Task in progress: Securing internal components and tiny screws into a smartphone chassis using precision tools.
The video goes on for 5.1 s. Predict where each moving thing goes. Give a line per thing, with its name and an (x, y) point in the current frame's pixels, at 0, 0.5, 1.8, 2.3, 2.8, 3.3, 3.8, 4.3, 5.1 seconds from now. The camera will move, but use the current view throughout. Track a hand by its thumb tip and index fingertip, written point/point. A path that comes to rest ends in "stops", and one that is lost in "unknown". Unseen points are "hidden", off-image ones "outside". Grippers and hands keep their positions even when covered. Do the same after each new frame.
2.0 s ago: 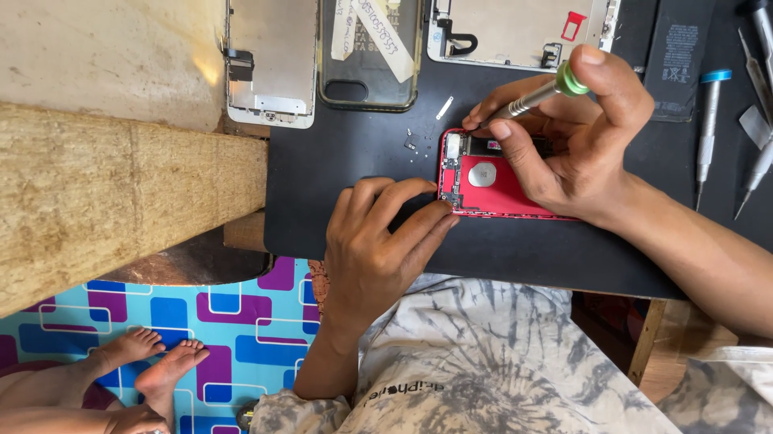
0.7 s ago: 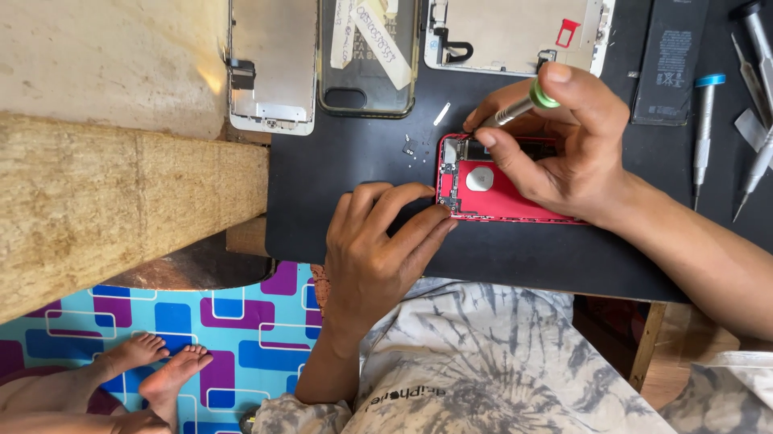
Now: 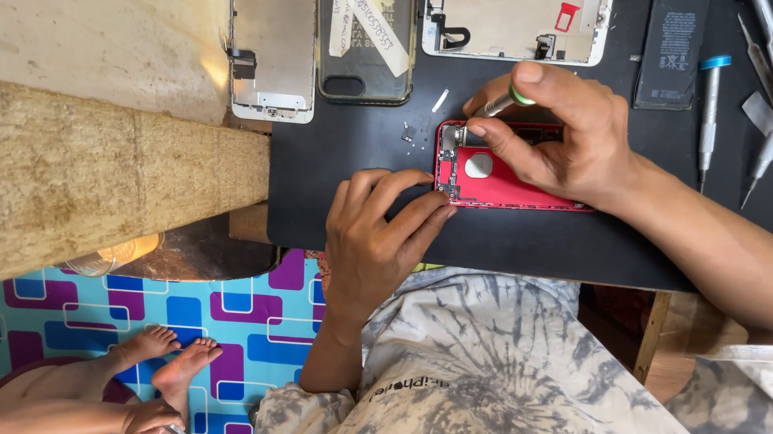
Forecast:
green-capped precision screwdriver: (498, 105) (497, 107) (517, 100) (521, 90) (514, 72) (521, 73) (521, 93) (518, 97) (513, 104)
left hand: (454, 201)/(442, 200) (454, 200)/(441, 200) (454, 198)/(442, 198) (454, 199)/(441, 198) (454, 199)/(442, 196) (457, 201)/(442, 196) (454, 184)/(438, 168) (439, 174)/(438, 172) (440, 174)/(438, 172)
right hand: (481, 123)/(522, 67) (488, 117)/(527, 68) (493, 123)/(566, 67) (494, 117)/(566, 51) (497, 98)/(570, 15) (508, 97)/outside (500, 117)/(582, 34) (500, 120)/(582, 40) (492, 128)/(572, 48)

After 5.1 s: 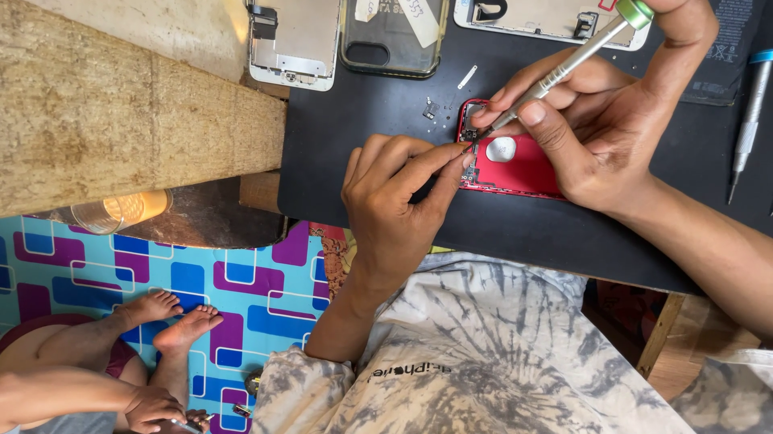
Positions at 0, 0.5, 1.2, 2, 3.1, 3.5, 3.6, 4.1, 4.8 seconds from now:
green-capped precision screwdriver: (557, 75) (557, 74) (578, 60) (570, 63) (542, 77) (543, 79) (539, 87) (545, 81) (566, 69)
left hand: (465, 150)/(464, 147) (468, 151)/(464, 144) (477, 158)/(465, 144) stops
right hand: (528, 103)/(638, 9) (525, 103)/(626, 12) (543, 86)/(650, 12) (533, 86)/(638, 15) (523, 98)/(589, 31) (514, 104)/(591, 31) (509, 111)/(584, 41) (516, 102)/(593, 33) (527, 96)/(632, 20)

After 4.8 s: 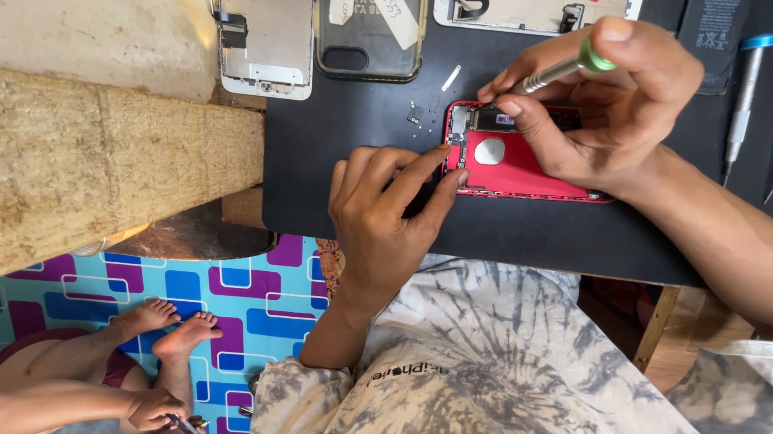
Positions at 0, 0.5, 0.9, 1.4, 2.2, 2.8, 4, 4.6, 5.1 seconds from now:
green-capped precision screwdriver: (543, 78) (545, 71) (538, 79) (540, 79) (538, 86) (533, 82) (518, 93) (521, 88) (516, 98)
right hand: (506, 104)/(607, 32) (505, 97)/(611, 24) (505, 102)/(602, 36) (505, 102)/(607, 43) (508, 106)/(606, 45) (499, 109)/(590, 39) (486, 115)/(563, 54) (492, 114)/(566, 44) (490, 117)/(559, 66)

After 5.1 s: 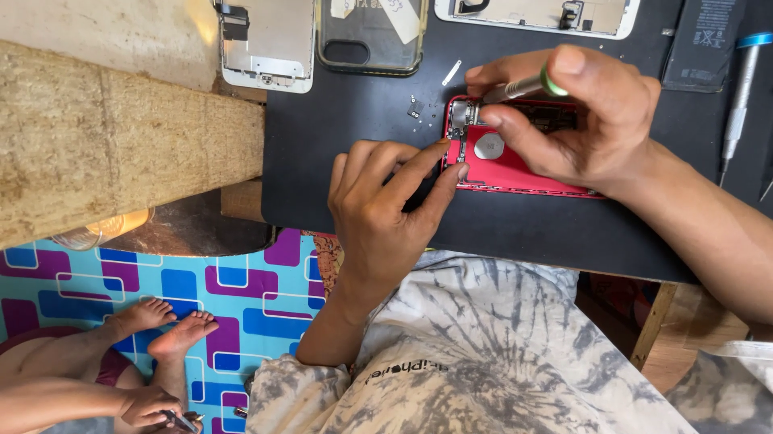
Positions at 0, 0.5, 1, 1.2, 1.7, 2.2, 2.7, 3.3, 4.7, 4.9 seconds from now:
green-capped precision screwdriver: (517, 89) (524, 80) (529, 69) (524, 80) (525, 82) (522, 85) (531, 73) (552, 63) (651, 57) (658, 62)
right hand: (490, 111)/(560, 54) (487, 103)/(574, 31) (507, 82)/(574, 11) (496, 104)/(564, 35) (494, 107)/(568, 43) (491, 110)/(567, 47) (506, 92)/(584, 31) (513, 82)/(621, 10) (626, 61)/(656, 47) (631, 66)/(661, 53)

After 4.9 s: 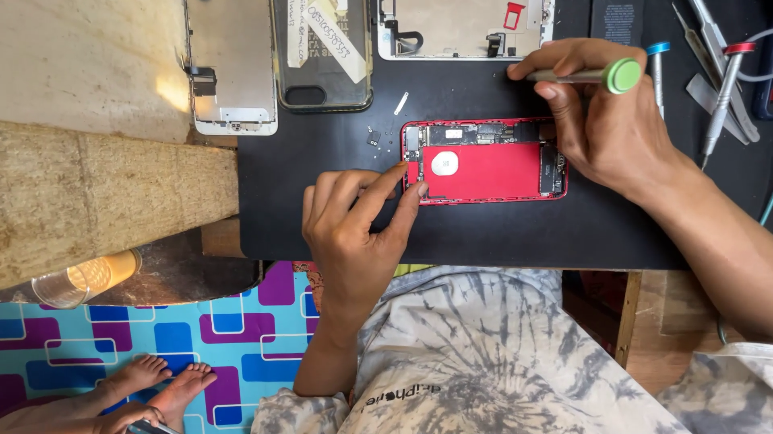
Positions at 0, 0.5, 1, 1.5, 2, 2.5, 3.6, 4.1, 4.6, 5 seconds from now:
green-capped precision screwdriver: (571, 77) (591, 35) (581, 37) (581, 39) (581, 35) (577, 35) (579, 58) (633, 60) (675, 62) (690, 58)
left hand: (423, 179)/(406, 171) (422, 179)/(407, 169) (422, 182)/(406, 168) (422, 182)/(406, 168) (422, 182)/(406, 168) (422, 182)/(406, 168) (429, 182)/(426, 153) (438, 185)/(418, 157) stops
right hand: (551, 83)/(571, 70) (556, 48)/(594, 37) (550, 46)/(584, 36) (552, 44)/(586, 36) (555, 41)/(591, 34) (553, 40)/(588, 31) (573, 66)/(577, 45) (637, 2)/(611, 60) (662, 79)/(673, 53) (672, 81)/(692, 62)

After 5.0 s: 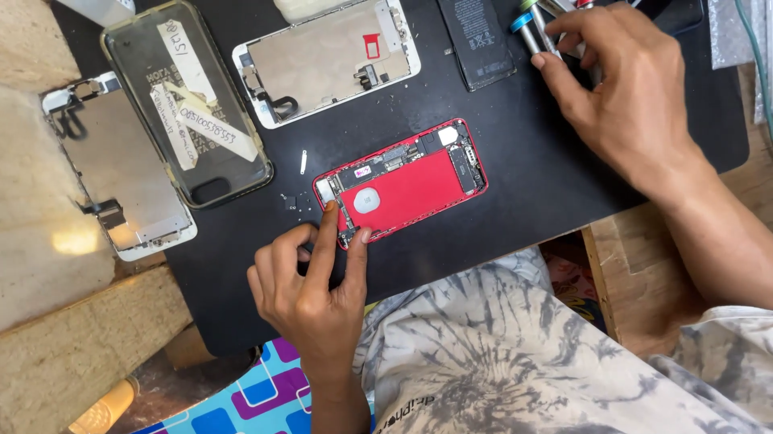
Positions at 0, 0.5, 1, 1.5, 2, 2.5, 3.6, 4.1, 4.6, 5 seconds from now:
green-capped precision screwdriver: (543, 34) (538, 55) stops
metal tweezers: hidden hidden hidden (441, 118) (440, 114) (437, 113) (418, 135) (376, 197) stops
left hand: (364, 228)/(332, 209) (362, 227)/(332, 209) (355, 228)/(328, 209) (357, 226)/(328, 208) (357, 226)/(327, 209) (354, 224)/(328, 208) (351, 224)/(326, 209) stops

